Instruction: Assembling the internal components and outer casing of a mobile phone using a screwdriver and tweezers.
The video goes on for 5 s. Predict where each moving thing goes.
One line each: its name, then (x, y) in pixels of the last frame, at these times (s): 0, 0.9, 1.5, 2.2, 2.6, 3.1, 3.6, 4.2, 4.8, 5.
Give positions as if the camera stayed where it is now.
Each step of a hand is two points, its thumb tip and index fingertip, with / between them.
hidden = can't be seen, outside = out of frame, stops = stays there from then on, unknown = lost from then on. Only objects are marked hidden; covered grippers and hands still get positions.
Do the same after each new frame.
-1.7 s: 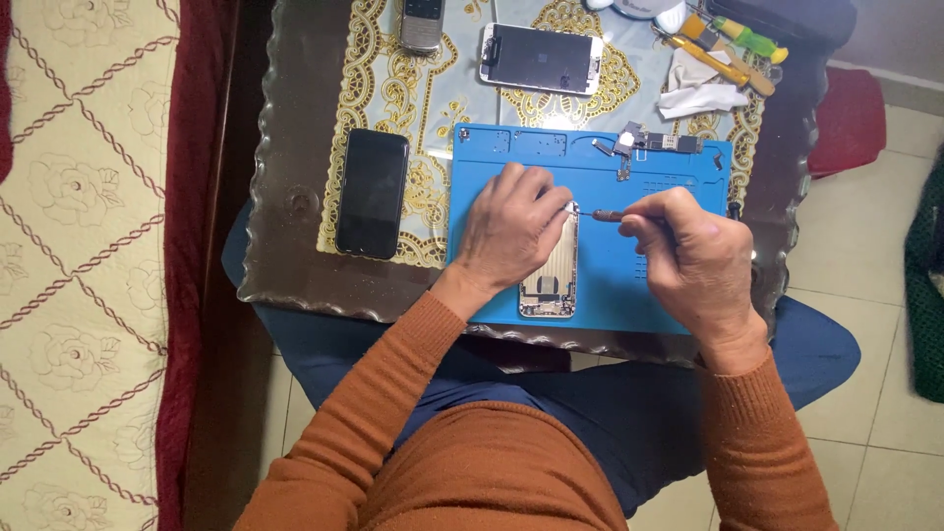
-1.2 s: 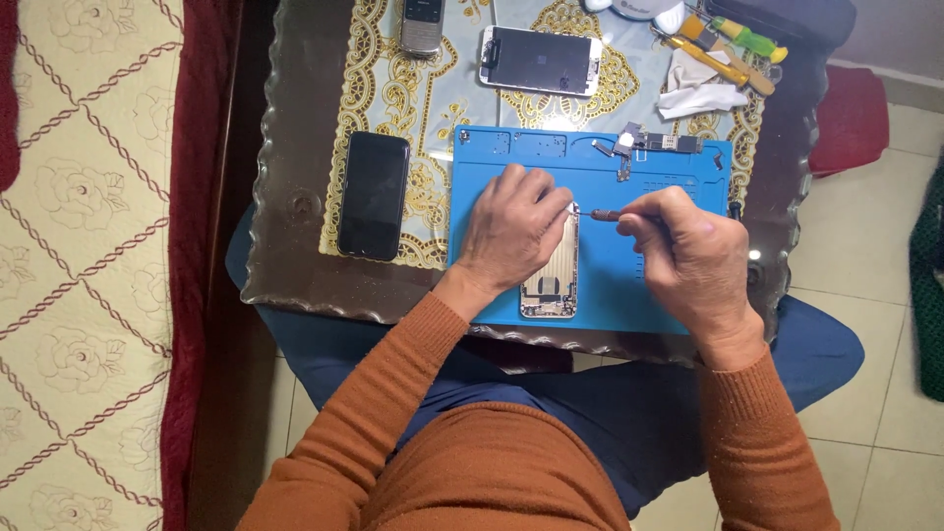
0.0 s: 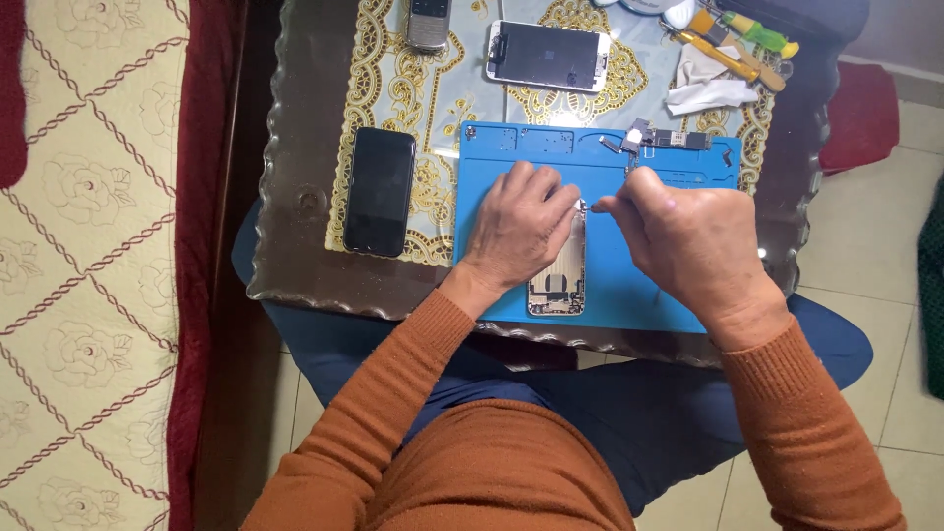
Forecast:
small precision screwdriver: (599, 208) (602, 203) (604, 204) (661, 209) (668, 218) (657, 219) (650, 225) (657, 222) stops
thin metal tweezers: hidden (694, 221) (694, 221) (694, 221) (694, 221) (694, 221) (716, 242) (766, 229) stops
left hand: (572, 206)/(572, 197) (533, 187)/(555, 175) (528, 183)/(557, 172) (517, 170)/(534, 160) (521, 172)/(538, 163) (522, 171)/(537, 162) (525, 172)/(540, 165) (567, 313)/(550, 256) (563, 309)/(546, 271) (566, 315)/(552, 282)
right hand: (621, 197)/(636, 202) (617, 177)/(654, 198) (624, 181)/(653, 201) (675, 227)/(664, 218) (679, 244)/(671, 236) (673, 249)/(670, 236) (665, 247)/(664, 238) (671, 244)/(669, 235) (678, 244)/(677, 236) (680, 245)/(678, 235)

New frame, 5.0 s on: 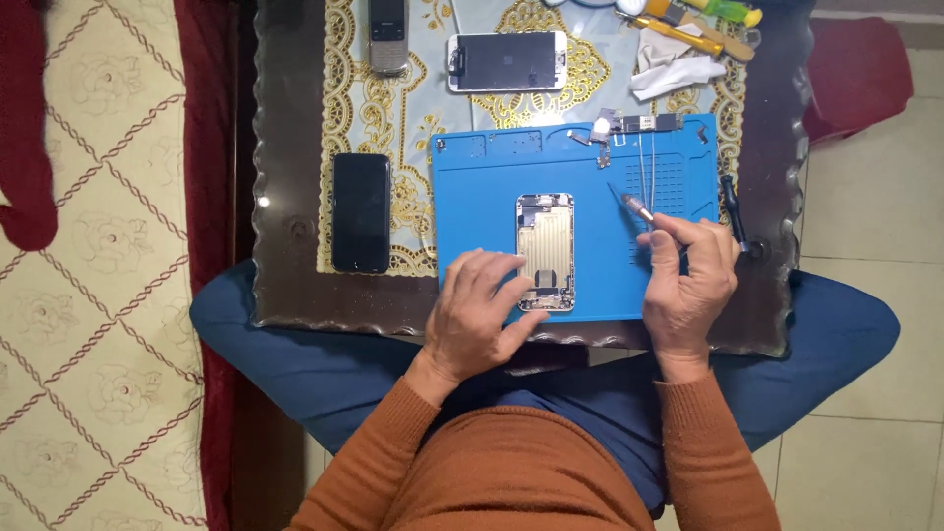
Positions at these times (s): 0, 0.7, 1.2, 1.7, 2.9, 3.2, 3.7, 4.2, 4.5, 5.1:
small precision screwdriver: (639, 209) (629, 207) (628, 205) (628, 205) (560, 165) (558, 166) (570, 164) stops
left hand: (550, 310)/(533, 279) (548, 303)/(531, 280) (548, 303)/(530, 281) (539, 299)/(528, 278) (520, 280)/(521, 258) (506, 266)/(502, 242) (504, 149)/(509, 155) (510, 147)/(519, 154) stops
right hand: (657, 227)/(655, 218) (645, 225)/(645, 217) (646, 225)/(645, 218) (646, 222)/(644, 217) (585, 173)/(574, 171) (584, 174)/(574, 171) (601, 171)/(591, 168) stops

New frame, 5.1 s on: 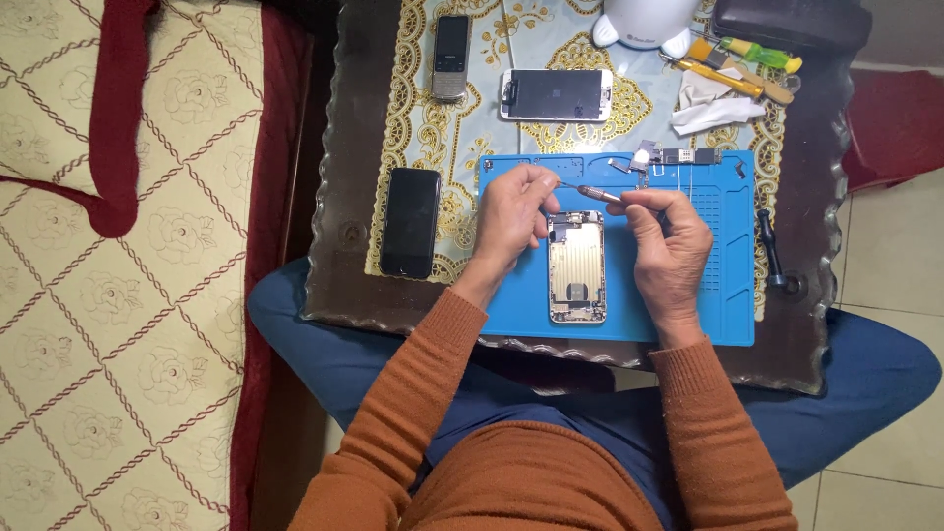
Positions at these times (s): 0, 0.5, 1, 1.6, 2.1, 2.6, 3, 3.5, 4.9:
small precision screwdriver: (599, 195) (600, 196) (613, 203) (621, 224) (619, 224) (617, 225) (609, 222) (595, 216) (601, 215)
left hand: (548, 179)/(555, 185) (540, 175)/(555, 184) (546, 224)/(547, 216) (551, 245)/(548, 238) (552, 247)/(550, 241) stops
right hand: (628, 201)/(621, 200) (631, 200)/(623, 202) (644, 205)/(636, 208) (642, 218)/(641, 226) (640, 219)/(638, 227) (638, 221)/(638, 228) (623, 220)/(632, 219) (601, 208)/(633, 203) (611, 181)/(651, 196)

